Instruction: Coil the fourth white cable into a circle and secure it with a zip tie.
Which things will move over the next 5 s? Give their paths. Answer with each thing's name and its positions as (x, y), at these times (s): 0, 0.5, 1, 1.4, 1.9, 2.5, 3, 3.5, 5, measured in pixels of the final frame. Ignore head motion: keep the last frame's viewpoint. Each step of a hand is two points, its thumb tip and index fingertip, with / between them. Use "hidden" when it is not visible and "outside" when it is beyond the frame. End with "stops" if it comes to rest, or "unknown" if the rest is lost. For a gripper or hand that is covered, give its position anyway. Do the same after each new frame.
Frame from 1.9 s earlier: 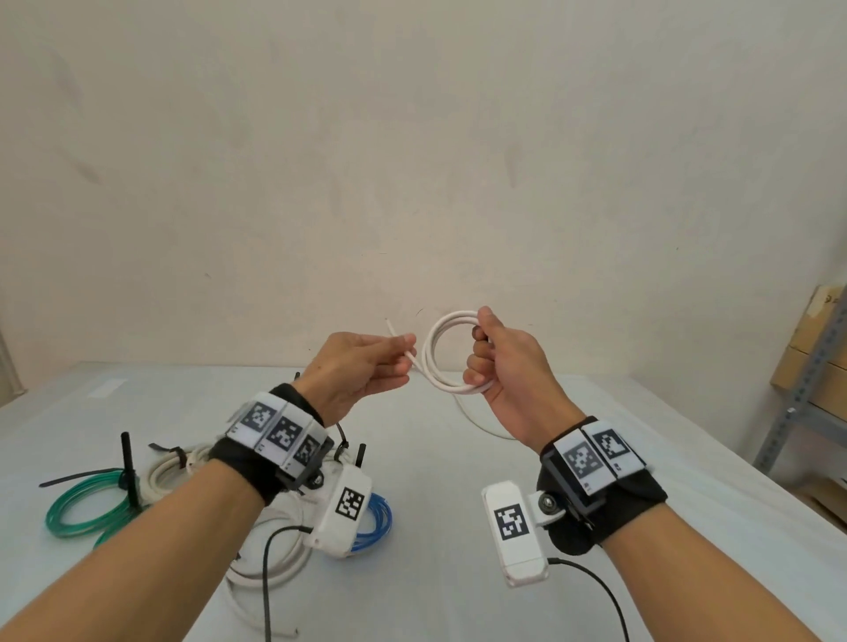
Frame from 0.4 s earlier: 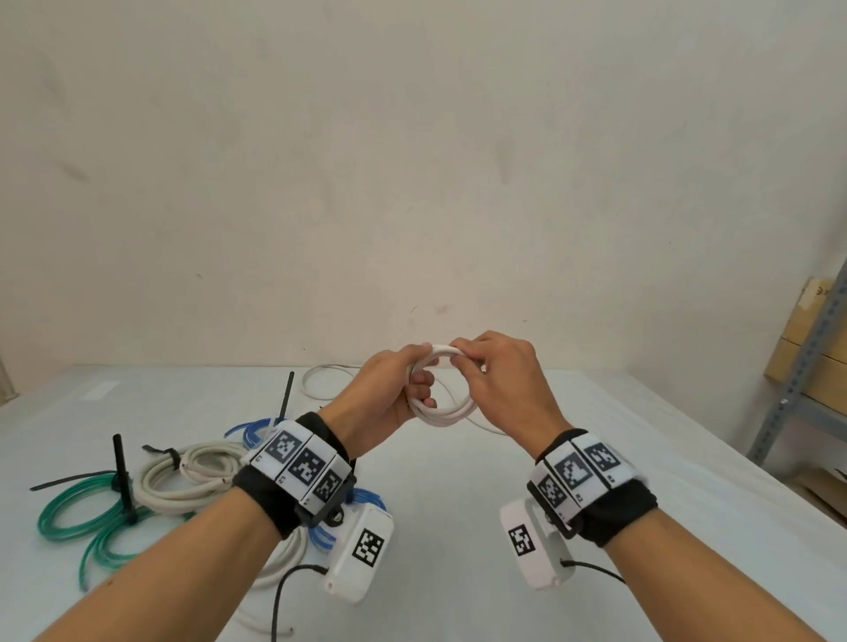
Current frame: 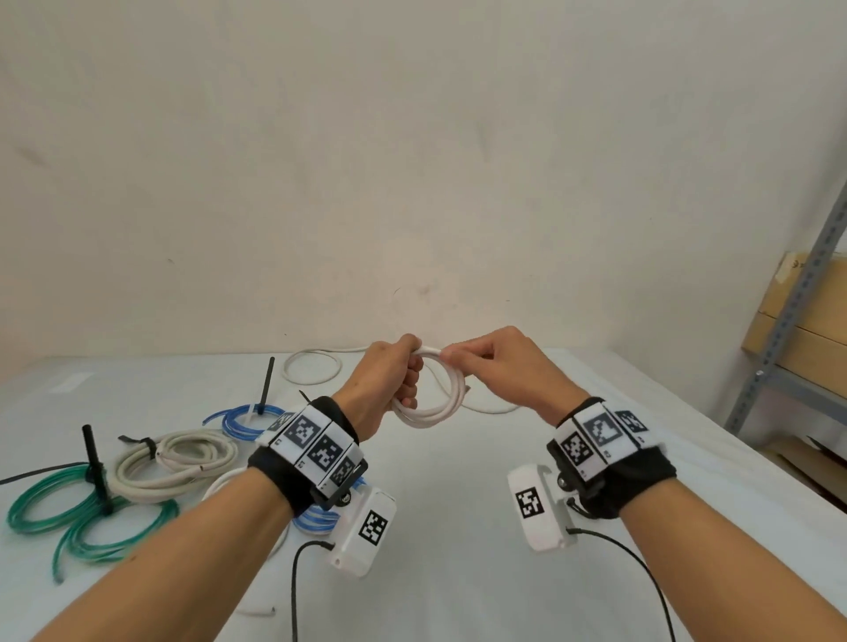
white cable: (429, 388) (450, 414) (437, 406) (417, 398) (411, 406) (419, 395) (421, 397) (422, 399) (410, 399)
black zip tie: hidden (583, 485) (535, 443) (461, 390) (438, 352) (431, 369) (429, 371) stops
left hand: (417, 345)/(412, 365) (442, 371)/(437, 391) (429, 366)/(428, 387) (409, 355)/(411, 379) (396, 361)/(413, 390) (408, 341)/(426, 359) (413, 342)/(428, 362) (413, 344)/(426, 365) (409, 343)/(418, 361)
right hand: (443, 351)/(439, 364) (570, 456)/(580, 444) (540, 404)/(538, 422) (466, 349)/(472, 351) (442, 343)/(456, 348) (436, 344)/(442, 355) (437, 357)/(445, 372) (442, 359)/(449, 371) (434, 362)/(442, 375)

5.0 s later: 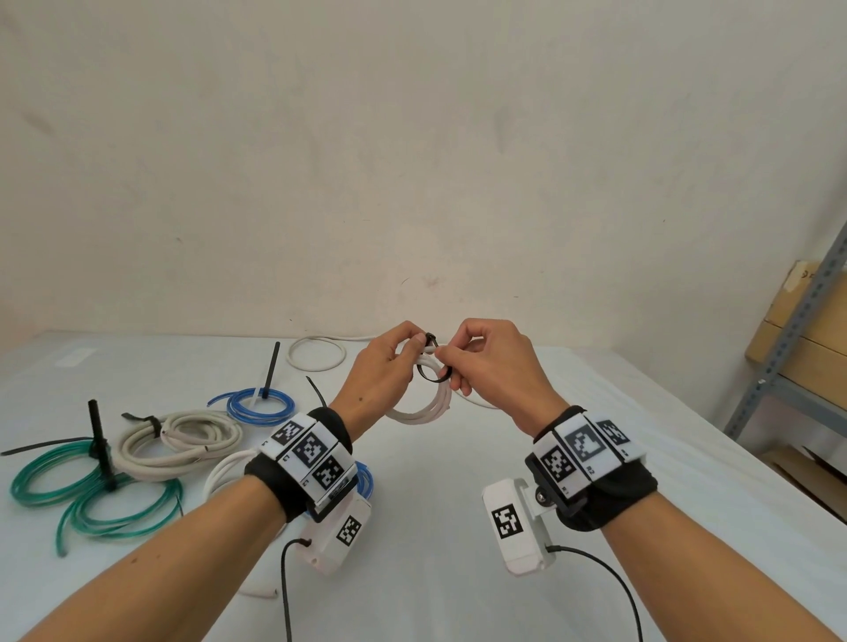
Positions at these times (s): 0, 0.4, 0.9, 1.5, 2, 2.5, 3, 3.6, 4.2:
white cable: (418, 389) (414, 389) (415, 387) (412, 382) (407, 394) (408, 400) (414, 405) (417, 403) (389, 378)
black zip tie: (434, 364) (429, 362) (430, 362) (428, 354) (440, 359) (446, 355) (450, 350) (439, 341) (403, 328)
left hand: (419, 333)/(428, 351) (416, 333)/(425, 350) (419, 331)/(428, 348) (427, 331)/(437, 348) (419, 336)/(443, 346) (459, 337)/(450, 366) (456, 365)/(453, 374) (442, 362)/(445, 364) (402, 337)/(408, 337)
right hand: (445, 353)/(453, 366) (443, 351)/(451, 364) (444, 352)/(452, 365) (442, 325)/(446, 341) (458, 337)/(462, 339) (471, 321)/(468, 323) (472, 311)/(468, 316) (453, 306)/(448, 309) (411, 362)/(408, 366)

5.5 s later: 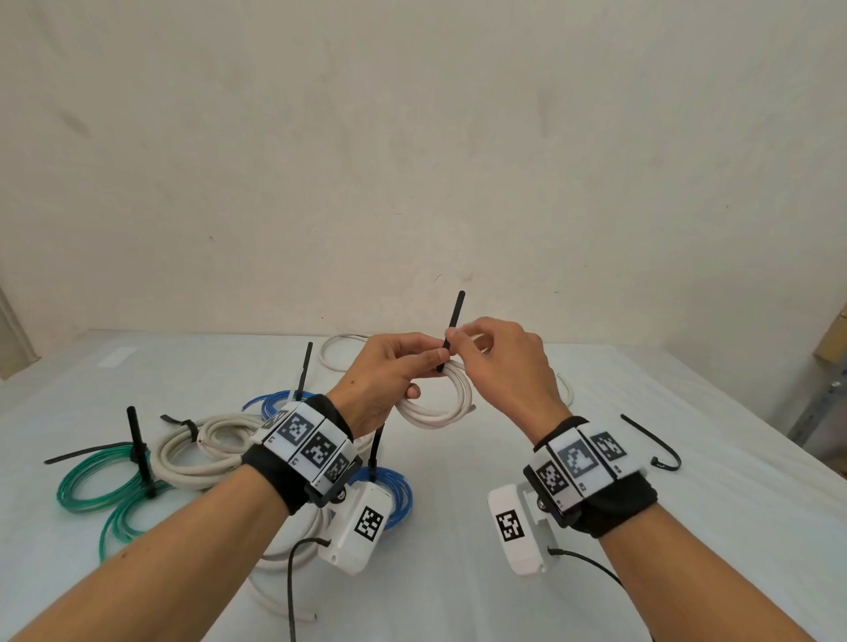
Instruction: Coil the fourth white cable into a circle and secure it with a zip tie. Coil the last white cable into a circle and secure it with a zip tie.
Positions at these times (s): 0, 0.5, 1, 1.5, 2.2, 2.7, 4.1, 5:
white cable: (434, 394) (434, 404) (418, 394) (412, 446) stops
black zip tie: (453, 326) (448, 338) (431, 335) (430, 397) (441, 401) stops
white cable: (351, 336) (351, 336) (351, 336) (351, 336) (431, 320) (513, 325) (520, 267) (495, 257)
left hand: (442, 354)/(448, 353) (449, 364)/(451, 366) (415, 349)/(412, 349) (404, 342)/(412, 352) (463, 358)/(467, 387) (452, 318)/(475, 319) (486, 248)/(495, 255) (470, 250)/(499, 228)
right hand: (451, 330)/(453, 352) (450, 340)/(450, 354) (448, 374)/(439, 374) (442, 415)/(451, 424) (503, 364)/(501, 367) (532, 289)/(516, 310) (514, 283)/(527, 270) (495, 269)/(493, 303)

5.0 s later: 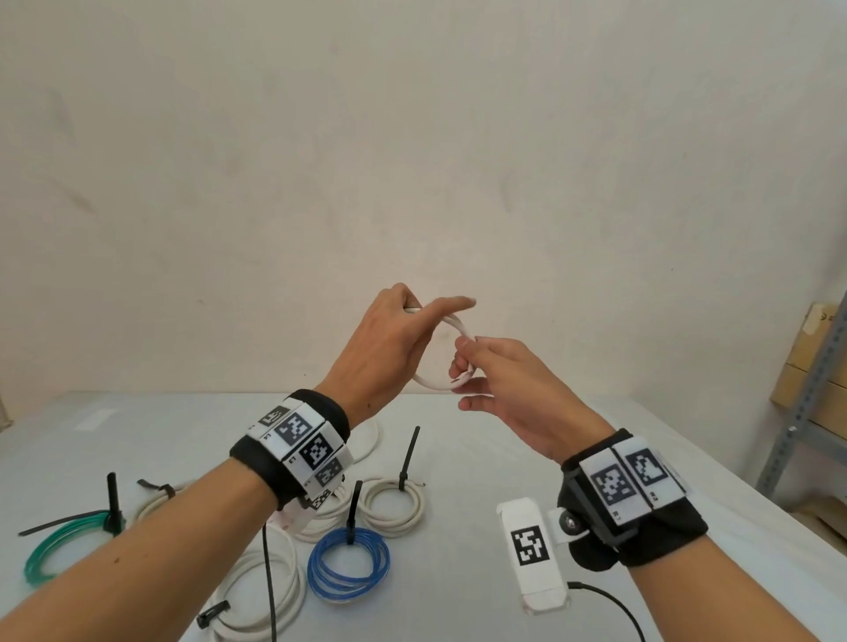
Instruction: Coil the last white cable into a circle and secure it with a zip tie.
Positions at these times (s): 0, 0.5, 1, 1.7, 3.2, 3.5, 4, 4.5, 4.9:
white cable: (441, 349) (435, 345) (425, 336) (438, 331) (417, 329) (443, 353) (455, 367) (467, 369) (477, 348)
left hand: (438, 320)/(463, 300) (439, 314)/(434, 312) (417, 312)/(409, 311) (426, 300)/(438, 315) (399, 279)/(417, 308) (421, 311)/(434, 343) (460, 328)/(458, 358) (452, 341)/(455, 323) (460, 315)/(450, 342)
right hand: (461, 336)/(459, 367) (461, 335)/(473, 344) (452, 332)/(462, 343) (457, 320)/(464, 327) (460, 324)/(462, 322) (485, 323)/(471, 323) (473, 332)/(450, 331) (469, 332)/(449, 338) (489, 311)/(469, 315)

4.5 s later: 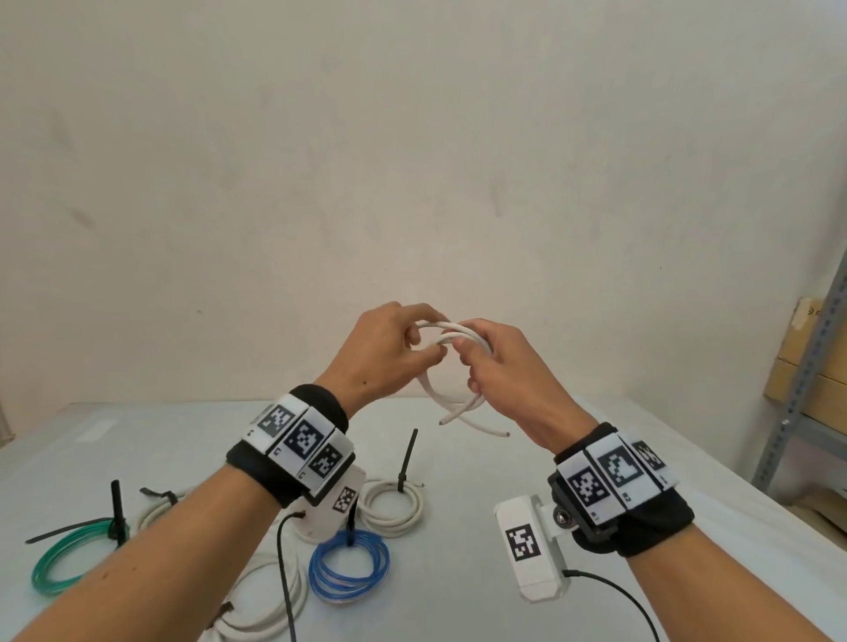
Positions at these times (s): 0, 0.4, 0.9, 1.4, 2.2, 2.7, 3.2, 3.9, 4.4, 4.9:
white cable: (455, 368) (464, 348) (468, 348) (456, 346) (436, 373) (448, 409) (454, 390) (442, 384) (454, 377) (467, 375)
left hand: (443, 343)/(446, 325) (450, 317)/(442, 344) (450, 325)/(456, 342) (433, 322)/(423, 337) (416, 346)/(405, 355) (455, 373)/(447, 382) (475, 356)/(472, 367) (430, 345)/(433, 347) (433, 319)/(454, 336) (456, 335)/(469, 364)
right hand: (460, 334)/(440, 340) (477, 313)/(459, 317) (486, 314)/(464, 315) (481, 325)/(460, 330) (481, 368)/(472, 364) (463, 357)/(441, 382) (481, 350)/(451, 369) (458, 348)/(441, 345) (470, 343)/(454, 341) (486, 343)/(472, 341)

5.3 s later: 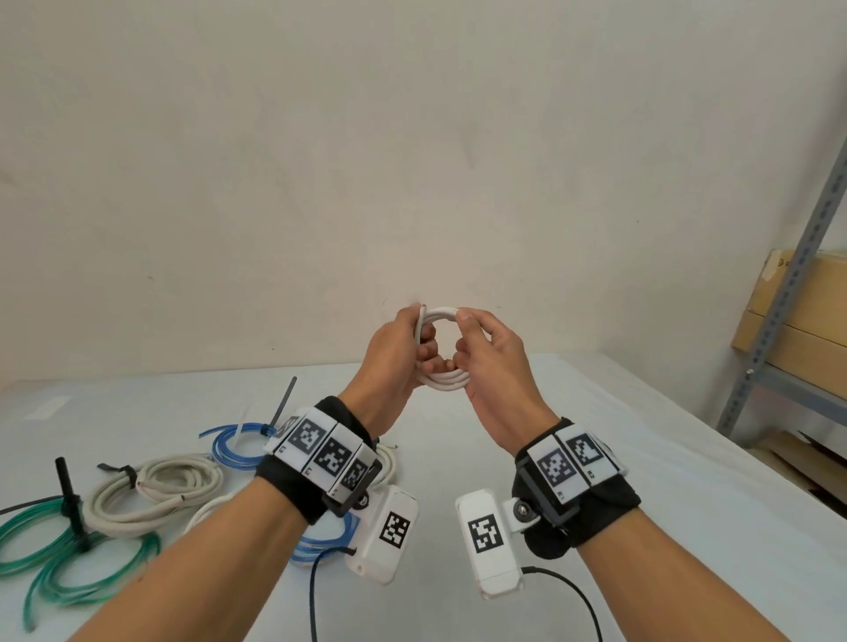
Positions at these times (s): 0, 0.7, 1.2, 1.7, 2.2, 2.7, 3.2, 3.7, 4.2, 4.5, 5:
white cable: (446, 348) (466, 399) (451, 390) (390, 368) (403, 378) (425, 383) (425, 389) (419, 405) (421, 407) stops
black zip tie: hidden (567, 421) (513, 362) (426, 377) (413, 331) (441, 355) (426, 330) (423, 343) (417, 354) (417, 380) (421, 382)
left hand: (418, 305)/(427, 338) (447, 363)/(449, 381) (431, 358)/(432, 374) (368, 329)/(374, 352) (387, 335)/(382, 360) (414, 348)/(427, 367) (415, 351)/(441, 356) (418, 356)/(434, 330) (412, 360)/(425, 347) (401, 377)/(423, 374) (407, 377)/(428, 366)
right hand: (461, 316)/(445, 317) (580, 444)/(580, 443) (520, 365)/(514, 372) (437, 346)/(429, 355) (427, 325)/(421, 332) (451, 330)/(441, 337) (446, 338)/(436, 347) (431, 350)/(422, 359) (431, 351)/(425, 360) (424, 358)/(420, 365) (425, 356)/(422, 360)

